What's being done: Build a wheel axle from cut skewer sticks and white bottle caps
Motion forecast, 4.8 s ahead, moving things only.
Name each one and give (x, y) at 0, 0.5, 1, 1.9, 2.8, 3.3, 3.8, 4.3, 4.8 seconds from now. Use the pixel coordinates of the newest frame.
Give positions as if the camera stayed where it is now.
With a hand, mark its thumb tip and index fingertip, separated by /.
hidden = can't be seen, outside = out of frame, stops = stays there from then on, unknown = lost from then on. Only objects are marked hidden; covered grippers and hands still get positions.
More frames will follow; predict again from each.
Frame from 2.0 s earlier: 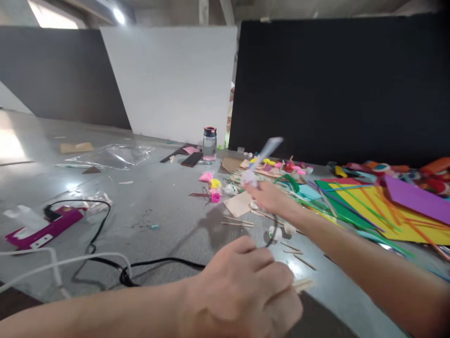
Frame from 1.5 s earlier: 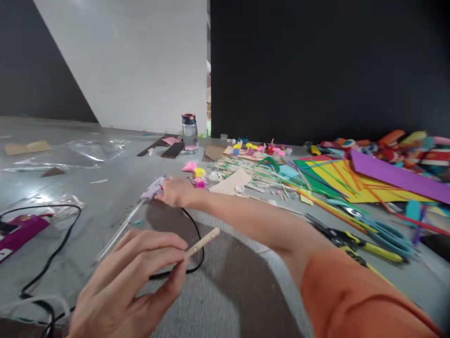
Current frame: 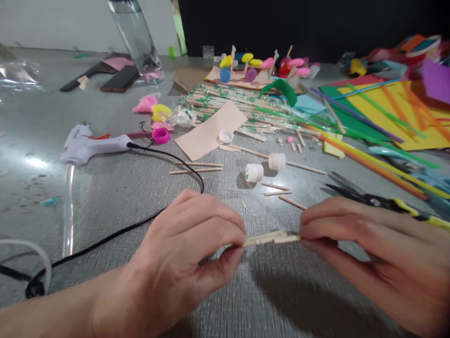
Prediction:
bundle of cut skewer sticks: (276, 238) (271, 240) (266, 244) (272, 238) (264, 247) (264, 242) stops
left hand: (234, 237)/(246, 251) (237, 239)/(249, 255) (238, 239)/(247, 252) (234, 238)/(243, 251) (238, 242)/(247, 254) (244, 246)/(240, 250) (243, 250)/(239, 252) (246, 246)/(247, 237) (241, 242)/(243, 239)
right hand: (312, 237)/(306, 242) (306, 241)/(299, 244) (307, 252)/(287, 252) (315, 239)/(300, 247) (290, 247)/(281, 253) (297, 245)/(287, 243) (296, 245)/(285, 251) (294, 244)/(283, 248) (289, 242)/(283, 241)

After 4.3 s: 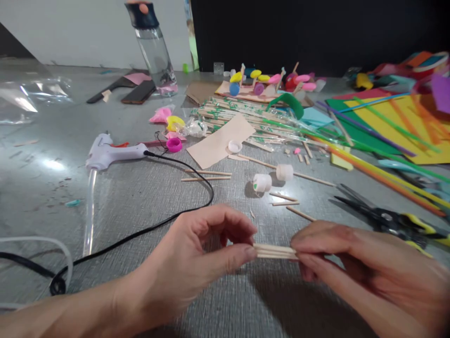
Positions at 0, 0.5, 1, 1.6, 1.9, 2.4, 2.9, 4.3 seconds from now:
bundle of cut skewer sticks: (274, 252) (274, 250) (275, 249) (273, 223) (265, 218) stops
left hand: (257, 254)/(257, 245) (251, 250)/(254, 246) (251, 248)/(252, 252) (252, 234)/(254, 224) (245, 221)/(249, 215) (247, 221)/(252, 221) (247, 220)/(253, 218) (252, 221)/(249, 222)
right hand: (304, 255)/(293, 258) (299, 252)/(293, 251) (299, 247)/(297, 259) (298, 229)/(292, 236) (295, 227)/(286, 227) (285, 229)/(283, 227) (287, 226)/(283, 226) (298, 229)/(283, 225)

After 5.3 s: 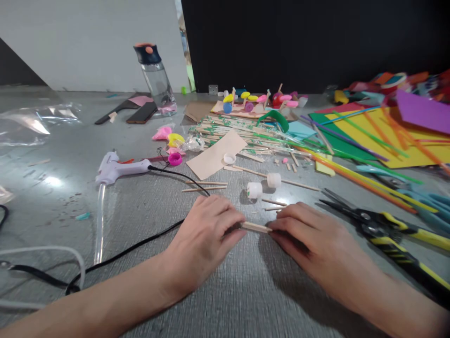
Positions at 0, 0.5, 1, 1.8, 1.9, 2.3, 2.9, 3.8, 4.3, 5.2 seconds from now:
bundle of cut skewer sticks: (255, 227) (268, 232) (274, 236) (269, 238) (270, 238) (278, 240) (275, 240) (271, 239) (272, 242) (267, 237)
white bottle cap wheel with green mark: (255, 191) (255, 191) (255, 191) (255, 191) (255, 191) (255, 191) (244, 204) (247, 237) (248, 240) (245, 234)
left hand: (245, 230)/(246, 229) (247, 234)/(249, 223) (256, 237)/(254, 246) (253, 236)/(251, 248) (253, 233)/(251, 236) (247, 224)/(252, 194) (254, 213)/(248, 198) (251, 246)/(258, 233) (250, 248)/(257, 237) (255, 243)/(259, 230)
right hand: (274, 231)/(268, 233) (289, 231)/(289, 240) (291, 232)/(292, 238) (285, 236)/(283, 245) (286, 233)/(286, 244) (296, 233)/(295, 244) (294, 239)/(290, 247) (293, 246)/(284, 248) (292, 250)/(285, 249) (284, 241)/(277, 243)

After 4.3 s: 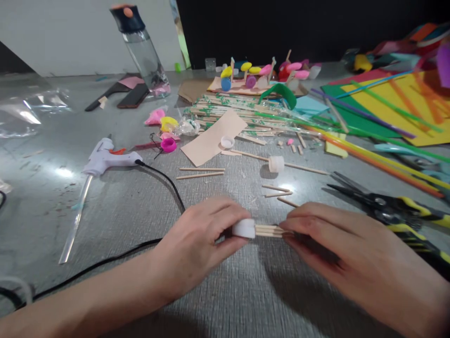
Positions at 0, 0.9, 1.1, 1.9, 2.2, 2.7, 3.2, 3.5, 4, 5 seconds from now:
bundle of cut skewer sticks: (269, 231) (264, 224) (264, 226) (260, 226) stops
white bottle cap wheel with green mark: (243, 228) (240, 223) (241, 224) (233, 219) (230, 218) (233, 218) (234, 220) (233, 220) (231, 213) hidden
white bottle cap wheel: (276, 163) (276, 163) (276, 163) (276, 163) (286, 178) (303, 223) (304, 233) (261, 230) (260, 230) hidden
left hand: (246, 236)/(253, 225) (251, 232)/(256, 218) (251, 232)/(255, 221) (237, 226)/(245, 214) (234, 225)/(240, 216) (236, 224)/(243, 214) (234, 225)/(243, 218) (233, 226)/(240, 220) (231, 221)/(238, 209) unknown
right hand: (291, 239)/(283, 238) (282, 230)/(275, 231) (283, 231)/(277, 235) (286, 173)/(281, 160) (279, 185)/(282, 178) (298, 226)/(296, 209) (305, 233)/(306, 209) (271, 231)/(270, 231) (276, 221)/(269, 216) (109, 168)/(122, 163)

